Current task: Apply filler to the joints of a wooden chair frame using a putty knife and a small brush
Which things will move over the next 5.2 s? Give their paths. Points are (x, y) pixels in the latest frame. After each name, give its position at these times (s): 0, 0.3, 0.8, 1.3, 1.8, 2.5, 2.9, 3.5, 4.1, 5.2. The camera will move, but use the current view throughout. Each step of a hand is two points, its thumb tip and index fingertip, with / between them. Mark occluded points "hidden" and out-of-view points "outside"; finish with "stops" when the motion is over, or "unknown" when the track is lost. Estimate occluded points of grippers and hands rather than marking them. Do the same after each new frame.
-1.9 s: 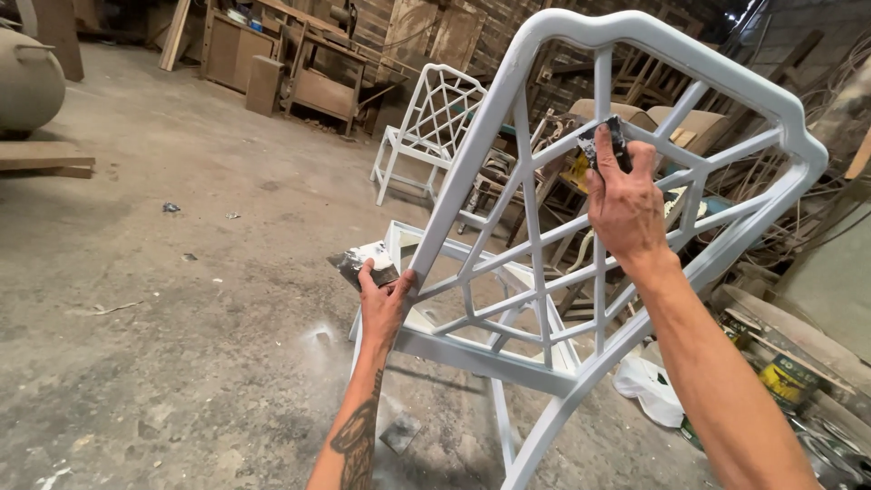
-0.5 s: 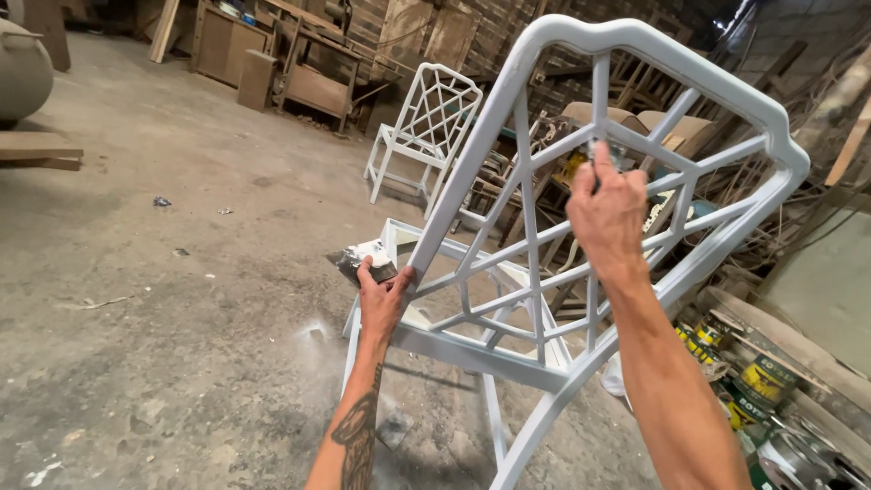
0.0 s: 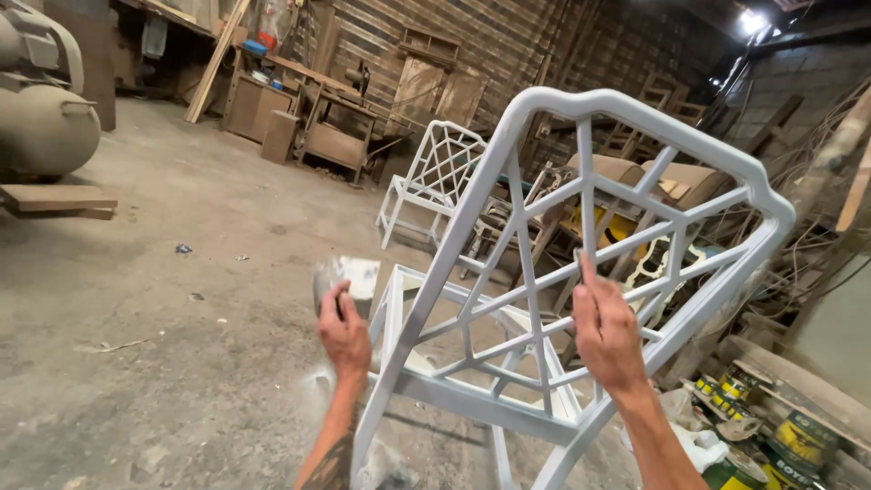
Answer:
wide black scraper blade with white filler: (347, 282) (450, 304) (491, 361) (485, 374) (501, 417) (493, 389) (505, 389) (454, 325) (430, 347) (431, 350)
narrow black putty knife: (581, 265) (545, 324) (529, 370) (561, 443) outside (561, 441) (544, 432) (551, 397) (543, 314) (544, 338)
left hand: (357, 295)/(352, 281) (428, 306)/(410, 264) (481, 336)/(474, 328) (485, 361)/(472, 340) (498, 399)/(487, 381) (497, 377)/(487, 355) (509, 386)/(509, 363) (451, 318)/(452, 309) (429, 323)/(421, 330) (428, 326)/(420, 333)
right hand: (579, 289)/(568, 289) (553, 347)/(538, 309) (537, 392)/(526, 358) (573, 443)/(555, 432) outside (550, 452)/(552, 414) (530, 442)/(531, 411) (534, 416)/(536, 384) (527, 330)/(527, 305) (527, 352)/(525, 328)

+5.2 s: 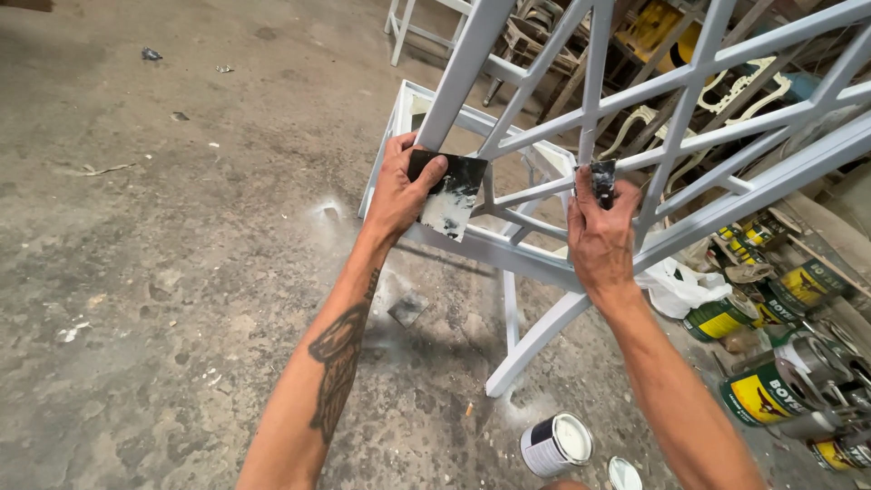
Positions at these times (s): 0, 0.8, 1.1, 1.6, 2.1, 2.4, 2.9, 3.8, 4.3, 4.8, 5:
narrow black putty knife: (599, 182) (598, 153) (605, 140) (600, 186) (602, 153) (598, 172) (604, 152) (613, 218) (569, 215) (572, 177) (567, 162)
right hand: (573, 199)/(576, 168) (572, 173)/(580, 139) (580, 163)/(585, 127) (575, 205)/(576, 174) (579, 172)/(583, 138) (572, 190)/(577, 157) (580, 172)/(586, 137) (611, 232)/(607, 207) (589, 213)/(579, 211) (586, 181)/(577, 179) (582, 165)/(571, 162)

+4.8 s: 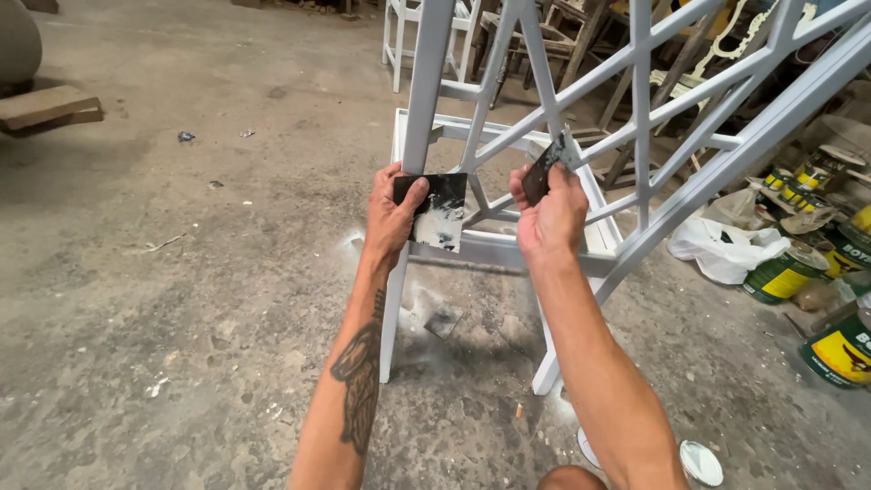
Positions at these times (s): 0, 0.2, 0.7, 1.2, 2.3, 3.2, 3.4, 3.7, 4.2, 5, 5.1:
wide black scraper blade with white filler: (434, 210) (434, 211) (444, 185) (483, 186) (438, 192) stops
narrow black putty knife: (548, 167) (540, 155) (578, 206) (546, 223) (588, 108) (605, 100) (613, 114) (628, 82) (648, 75) (653, 77) (644, 83)
left hand: (427, 181)/(420, 195) (426, 181)/(420, 195) (422, 162)/(426, 167) (467, 172)/(474, 166) (421, 163)/(419, 168) (424, 167)/(421, 176) stops
right hand: (562, 169)/(554, 168) (554, 155)/(544, 154) (584, 203)/(571, 200) (531, 232)/(539, 197) (570, 130)/(564, 101) (588, 118)/(581, 90) (599, 135)/(595, 106) (612, 109)/(608, 76) (627, 99)/(629, 61) (618, 94)/(637, 54) (611, 99)/(628, 59)

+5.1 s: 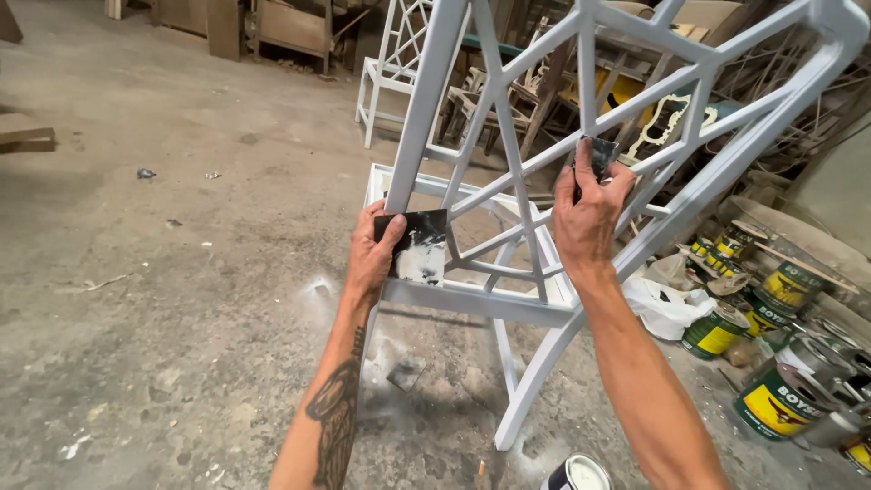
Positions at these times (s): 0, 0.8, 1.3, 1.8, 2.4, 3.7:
narrow black putty knife: (593, 161) (537, 189) (599, 163) (554, 184) (598, 162) (531, 130)
right hand: (567, 171)/(580, 141) (513, 204)/(518, 177) (581, 174)/(592, 148) (531, 196)/(540, 170) (576, 173)/(588, 147) (513, 150)/(516, 120)

